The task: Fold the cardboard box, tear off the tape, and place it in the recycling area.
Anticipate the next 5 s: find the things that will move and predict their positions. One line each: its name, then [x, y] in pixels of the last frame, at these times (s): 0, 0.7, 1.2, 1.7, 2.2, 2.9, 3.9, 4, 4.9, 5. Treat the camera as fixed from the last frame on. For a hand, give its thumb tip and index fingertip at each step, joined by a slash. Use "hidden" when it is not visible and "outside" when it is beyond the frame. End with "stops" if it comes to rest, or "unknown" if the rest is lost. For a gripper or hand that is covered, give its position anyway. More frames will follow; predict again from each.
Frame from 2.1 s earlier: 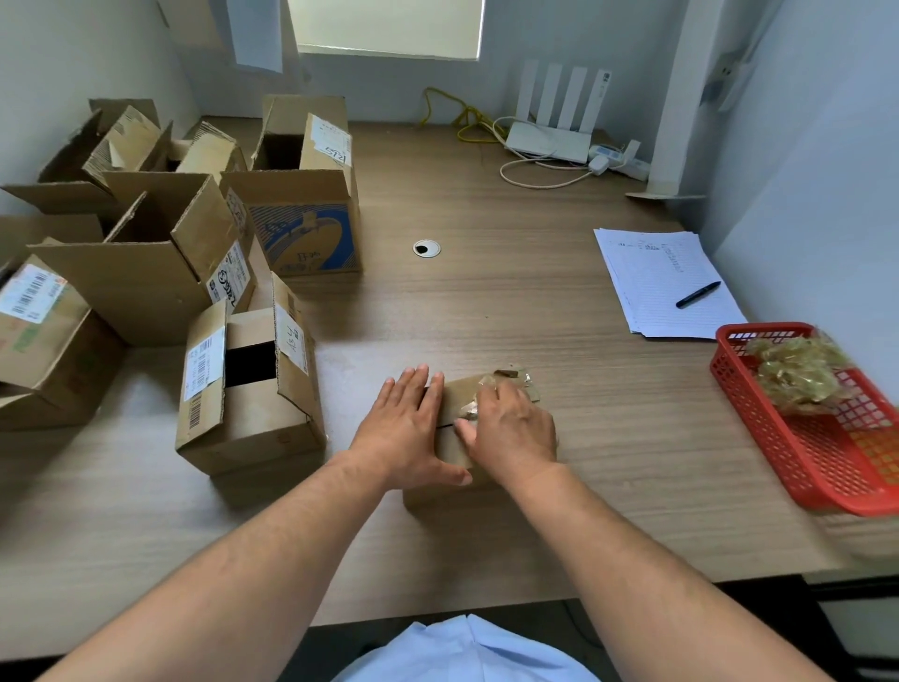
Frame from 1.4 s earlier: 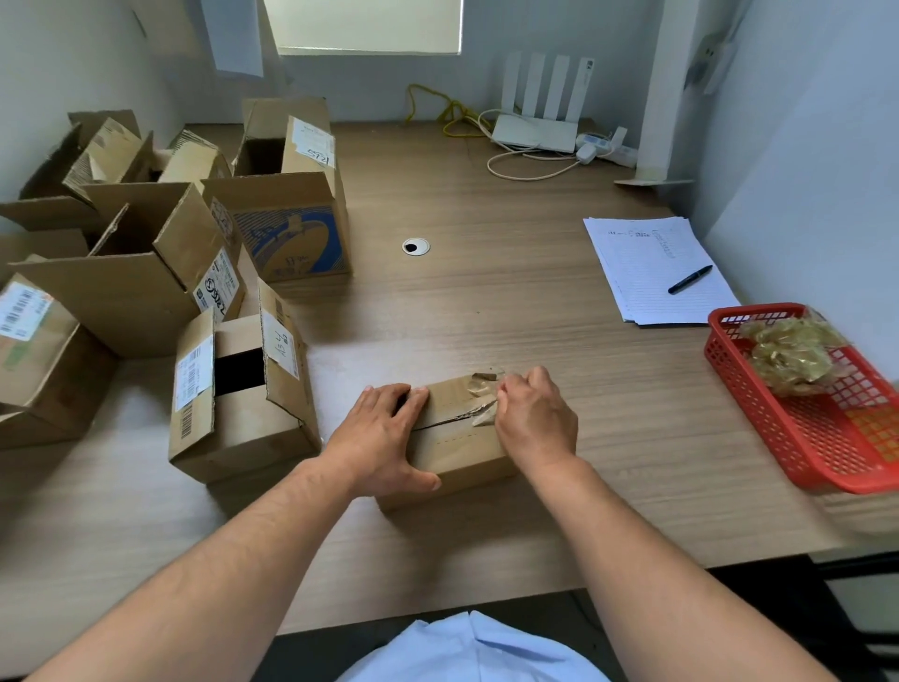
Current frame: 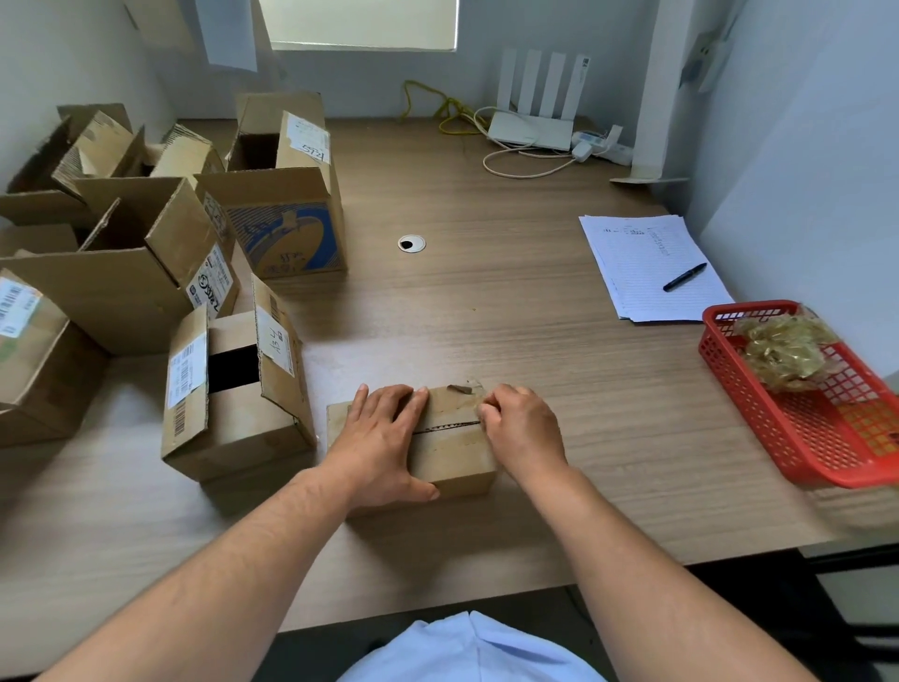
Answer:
small plain cardboard box: [417, 443] [404, 463] [401, 465] [398, 445] [395, 443] [393, 431] [394, 445] [396, 445] [447, 439] [470, 433]
crumpled strip of clear packing tape: [486, 401] [481, 422] [483, 444] [466, 409] [466, 395] [459, 365] [462, 394] [462, 394] [540, 375] [561, 366]
left hand: [445, 487]/[425, 376] [447, 503]/[429, 405] [437, 514]/[434, 421] [437, 476]/[424, 390] [432, 453]/[418, 378] [427, 418]/[413, 366] [432, 470]/[423, 387] [432, 472]/[423, 388] [488, 468]/[476, 385] [511, 465]/[496, 381]
right hand: [486, 401]/[487, 403] [488, 382]/[472, 386] [466, 409]/[458, 408] [480, 388]/[474, 404] [470, 385]/[469, 367] [475, 401]/[481, 403] [450, 401]/[454, 377] [454, 401]/[454, 376] [554, 368]/[551, 366] [575, 362]/[572, 361]

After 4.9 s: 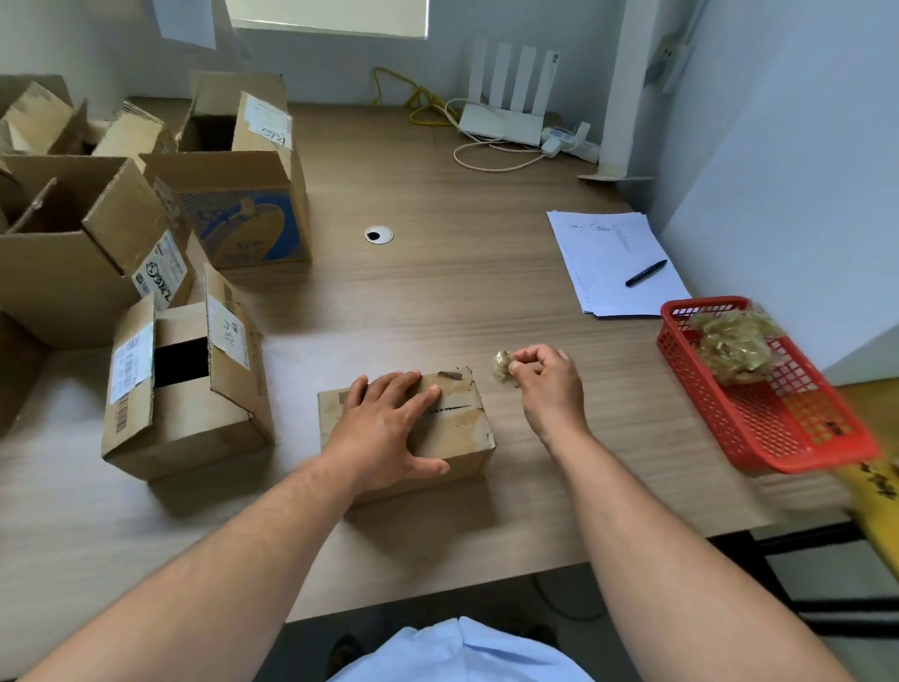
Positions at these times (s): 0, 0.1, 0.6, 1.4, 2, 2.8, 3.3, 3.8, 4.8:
small plain cardboard box: [409, 432] [432, 426] [563, 399] [575, 400] [543, 420] [536, 411] [538, 427] [541, 423] [554, 401]
crumpled strip of clear packing tape: [503, 367] [524, 358] [749, 315] [761, 317] hidden hidden hidden hidden hidden
left hand: [450, 460]/[439, 378] [473, 457]/[459, 373] [615, 425]/[569, 353] [625, 422]/[575, 354] [558, 441]/[456, 355] [530, 445]/[496, 407] [541, 483]/[471, 397] [557, 461]/[451, 378] [482, 383]/[482, 385]
right hand: [516, 361]/[513, 358] [537, 355]/[534, 353] [773, 310]/[770, 310] [784, 305]/[791, 301] [565, 419]/[574, 347] [574, 348]/[561, 358] [565, 349]/[562, 357] [550, 406]/[597, 346] [626, 344]/[607, 371]

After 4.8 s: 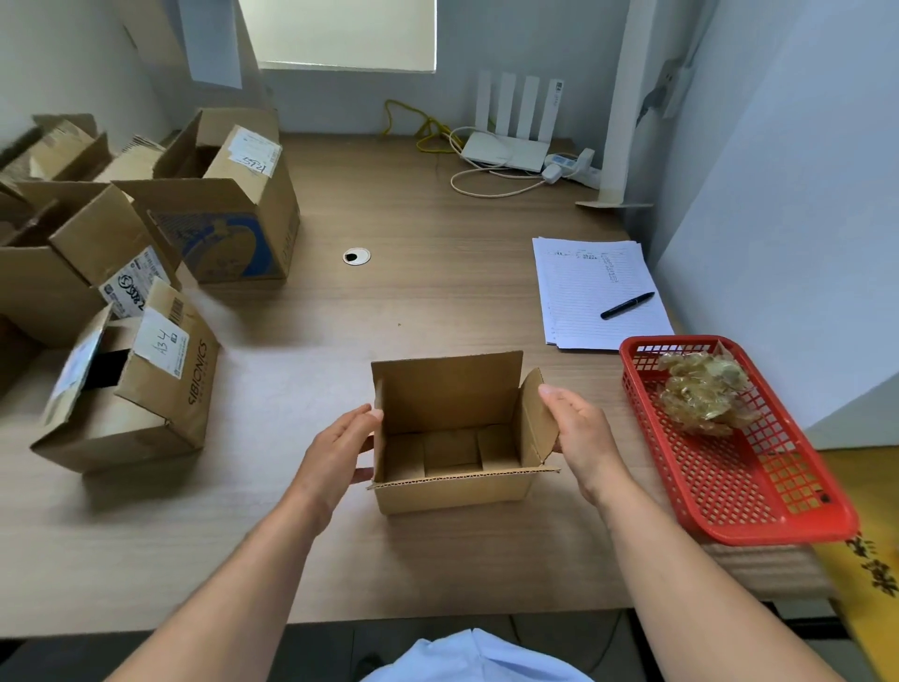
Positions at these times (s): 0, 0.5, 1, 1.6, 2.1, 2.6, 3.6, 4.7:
small plain cardboard box: [457, 436] [455, 428] [450, 437] [448, 416] [447, 403] [438, 416] [446, 426] [441, 381]
left hand: [378, 410]/[388, 412] [343, 368]/[387, 403] [374, 388]/[380, 395] [344, 354]/[372, 371] [383, 374]/[381, 343] [323, 340]/[381, 367] [426, 404]/[360, 378] [343, 374]/[367, 370]
right hand: [537, 381]/[525, 408] [562, 363]/[526, 390] [516, 402]/[506, 392] [555, 356]/[522, 381] [499, 377]/[519, 329] [549, 338]/[514, 366] [486, 424]/[518, 395] [537, 379]/[524, 371]

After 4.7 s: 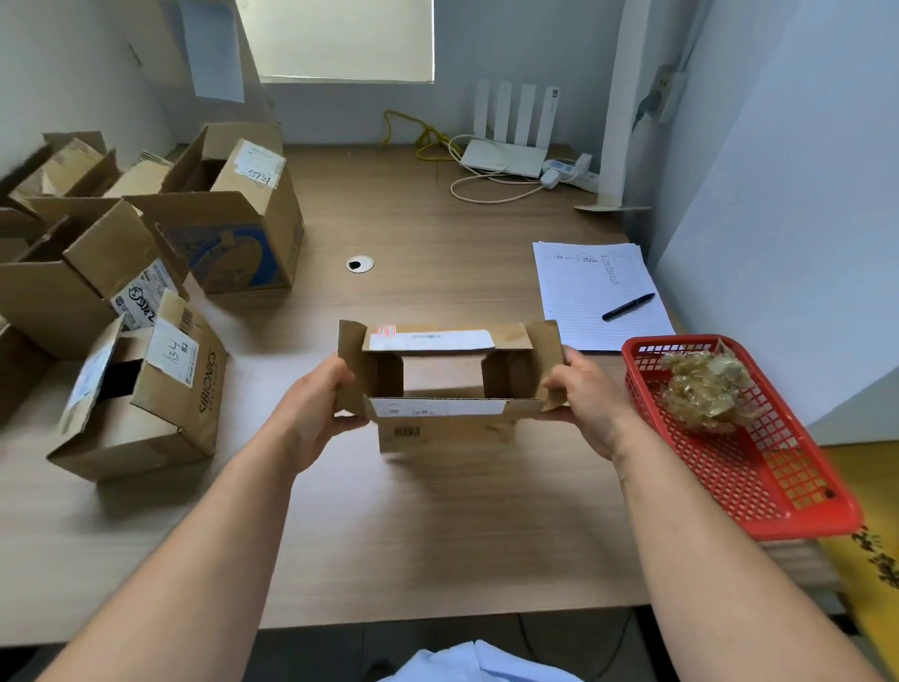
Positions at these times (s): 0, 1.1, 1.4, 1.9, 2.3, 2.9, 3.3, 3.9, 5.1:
small plain cardboard box: [448, 384] [421, 427] [430, 454] [436, 459] [436, 459] [447, 471] [606, 552] outside outside
left hand: [353, 379]/[375, 375] [342, 436]/[354, 429] [325, 466]/[314, 430] [390, 479]/[376, 433] [374, 474]/[346, 428] [385, 502]/[327, 474] [547, 669]/[514, 534] outside outside
right hand: [542, 380]/[528, 373] [466, 427]/[484, 387] [435, 463]/[436, 426] [417, 461]/[422, 422] [440, 445]/[455, 407] [502, 507]/[558, 447] outside/[850, 656] outside outside

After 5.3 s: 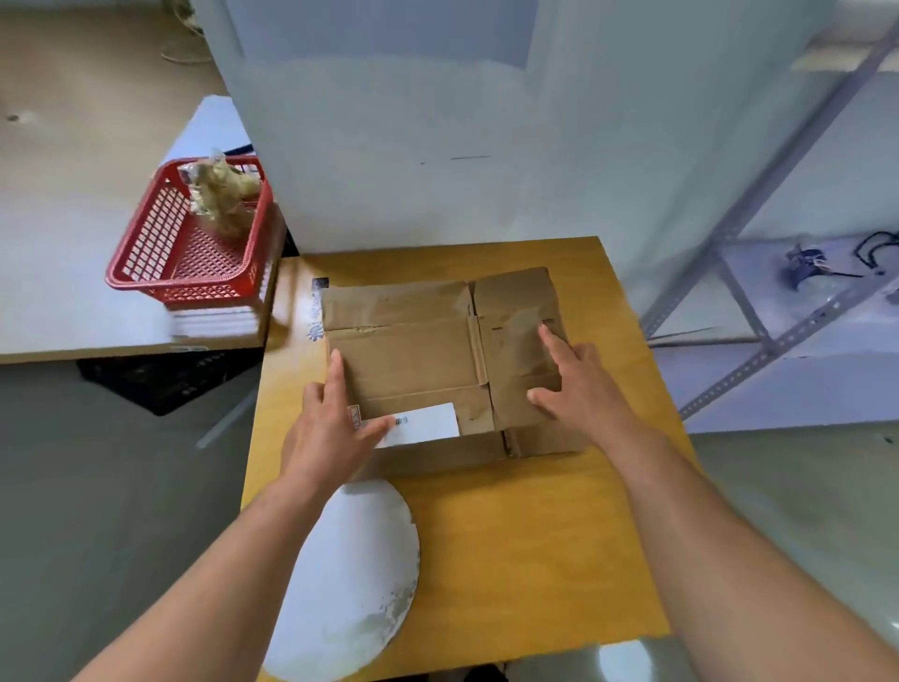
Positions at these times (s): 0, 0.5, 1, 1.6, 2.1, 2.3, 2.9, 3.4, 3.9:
small plain cardboard box: [444, 360] [447, 401] [450, 396] [467, 360] [467, 360] [467, 360] hidden hidden hidden
left hand: [390, 413]/[330, 346] [394, 434]/[341, 393] [398, 429]/[391, 386] [215, 519]/[165, 482] outside outside outside outside outside
right hand: [528, 386]/[542, 318] [511, 414]/[531, 362] [492, 415]/[492, 367] [297, 464]/[300, 436] outside outside outside outside outside

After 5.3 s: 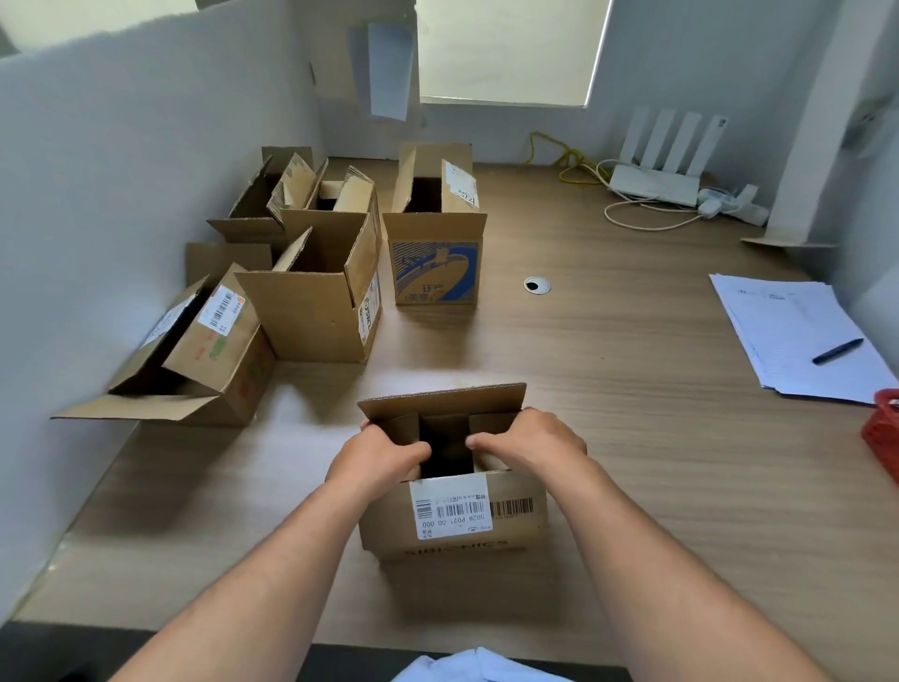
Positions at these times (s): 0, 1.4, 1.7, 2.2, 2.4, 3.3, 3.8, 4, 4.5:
SIBIONICS cardboard box: [452, 475] [481, 398] [473, 408] [459, 407] [438, 387] [444, 429] stops
left hand: [419, 446]/[398, 452] [330, 315]/[388, 343] [383, 352]/[403, 379] [357, 354]/[392, 363] [403, 337]/[421, 313] [499, 372]/[494, 347] [498, 366]/[500, 335] stops
right hand: [474, 435]/[515, 436] [630, 315]/[568, 350] [551, 364]/[558, 383] [545, 401]/[547, 392] [513, 428]/[506, 420] [529, 347]/[509, 344] [523, 351]/[512, 345] [529, 343]/[525, 344] [522, 347]/[524, 345]

